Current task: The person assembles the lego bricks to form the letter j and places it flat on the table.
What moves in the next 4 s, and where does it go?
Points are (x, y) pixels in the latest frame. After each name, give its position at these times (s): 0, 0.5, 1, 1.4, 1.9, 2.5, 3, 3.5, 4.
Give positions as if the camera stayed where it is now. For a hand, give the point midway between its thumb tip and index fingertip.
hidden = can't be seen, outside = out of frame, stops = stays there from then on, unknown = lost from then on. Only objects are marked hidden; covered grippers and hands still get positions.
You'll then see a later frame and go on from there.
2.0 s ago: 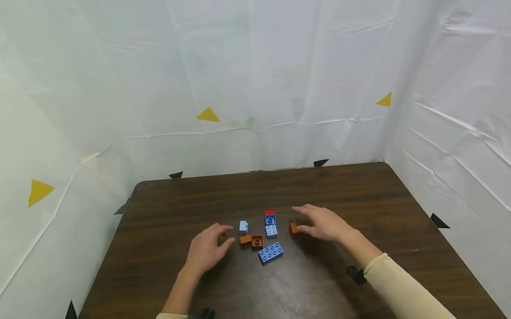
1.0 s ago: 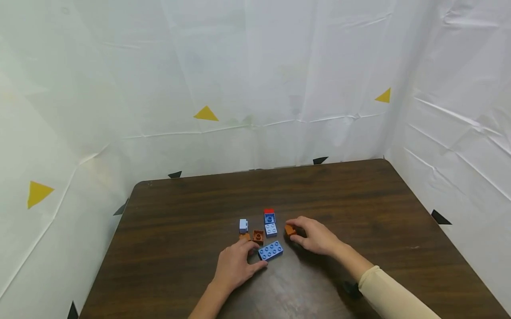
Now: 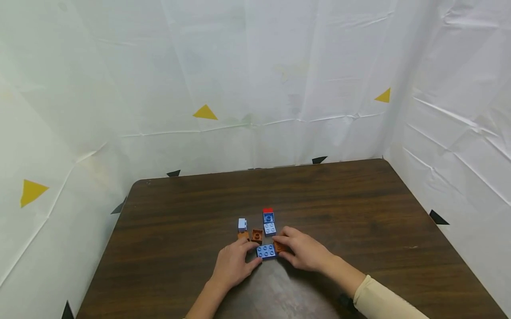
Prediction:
brown square lego brick: (244, 236) (244, 236) (244, 236) (245, 236) (243, 241) (250, 245) (257, 249) stops
left hand: (262, 249) (262, 249) (244, 230) (244, 232) (245, 239) (256, 242) (262, 245) stops

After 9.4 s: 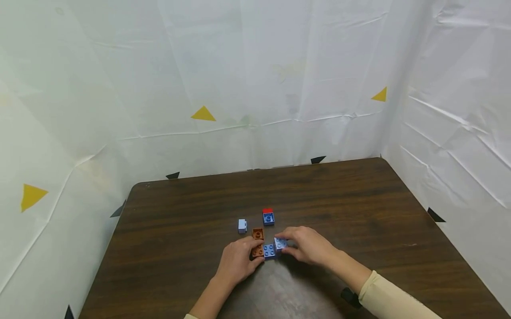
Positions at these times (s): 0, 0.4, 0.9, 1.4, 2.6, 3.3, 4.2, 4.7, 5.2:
blue square lego brick: (268, 218) (268, 218) (268, 218) (268, 218) (268, 218) (279, 222) (287, 219) (283, 233) (282, 240)
right hand: (279, 240) (279, 240) (279, 240) (279, 240) (272, 218) (279, 219) (285, 218) (281, 230) (279, 237)

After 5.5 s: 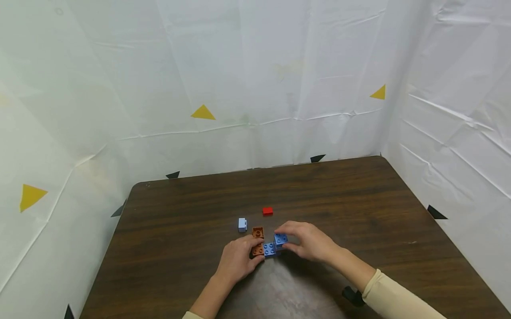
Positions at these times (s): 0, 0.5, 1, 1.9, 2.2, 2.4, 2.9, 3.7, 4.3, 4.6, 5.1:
brown square lego brick: (258, 232) (258, 232) (258, 232) (258, 232) (258, 232) (258, 232) (258, 232) (257, 231) (270, 215) (282, 214) (286, 218)
right hand: (279, 237) (279, 237) (279, 237) (279, 237) (277, 238) (273, 230) (268, 224) (260, 229) (273, 213) (282, 211) (286, 215)

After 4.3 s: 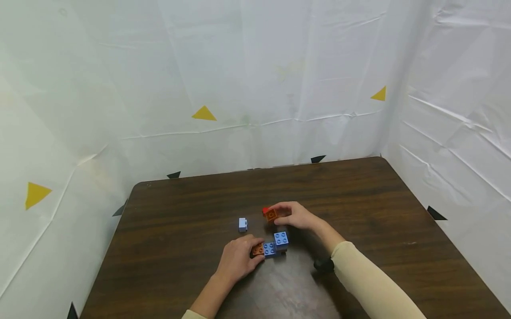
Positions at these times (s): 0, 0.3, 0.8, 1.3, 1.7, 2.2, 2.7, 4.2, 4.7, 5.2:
brown square lego brick: (271, 215) (282, 214) (287, 218) (284, 228) (280, 235) stops
right hand: (273, 214) (283, 211) (286, 215) (282, 226) (279, 235) (278, 235) (279, 234) (279, 236) (275, 236) (255, 220)

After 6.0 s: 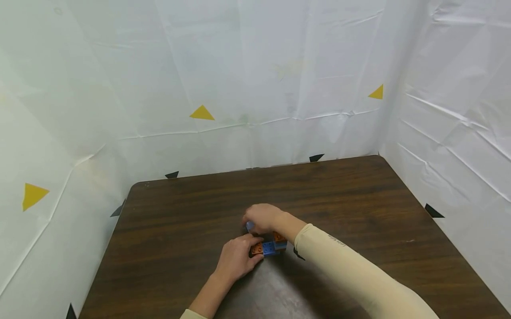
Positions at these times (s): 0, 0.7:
pale blue square lego brick: (249, 226) (257, 212)
right hand: (249, 225) (258, 209)

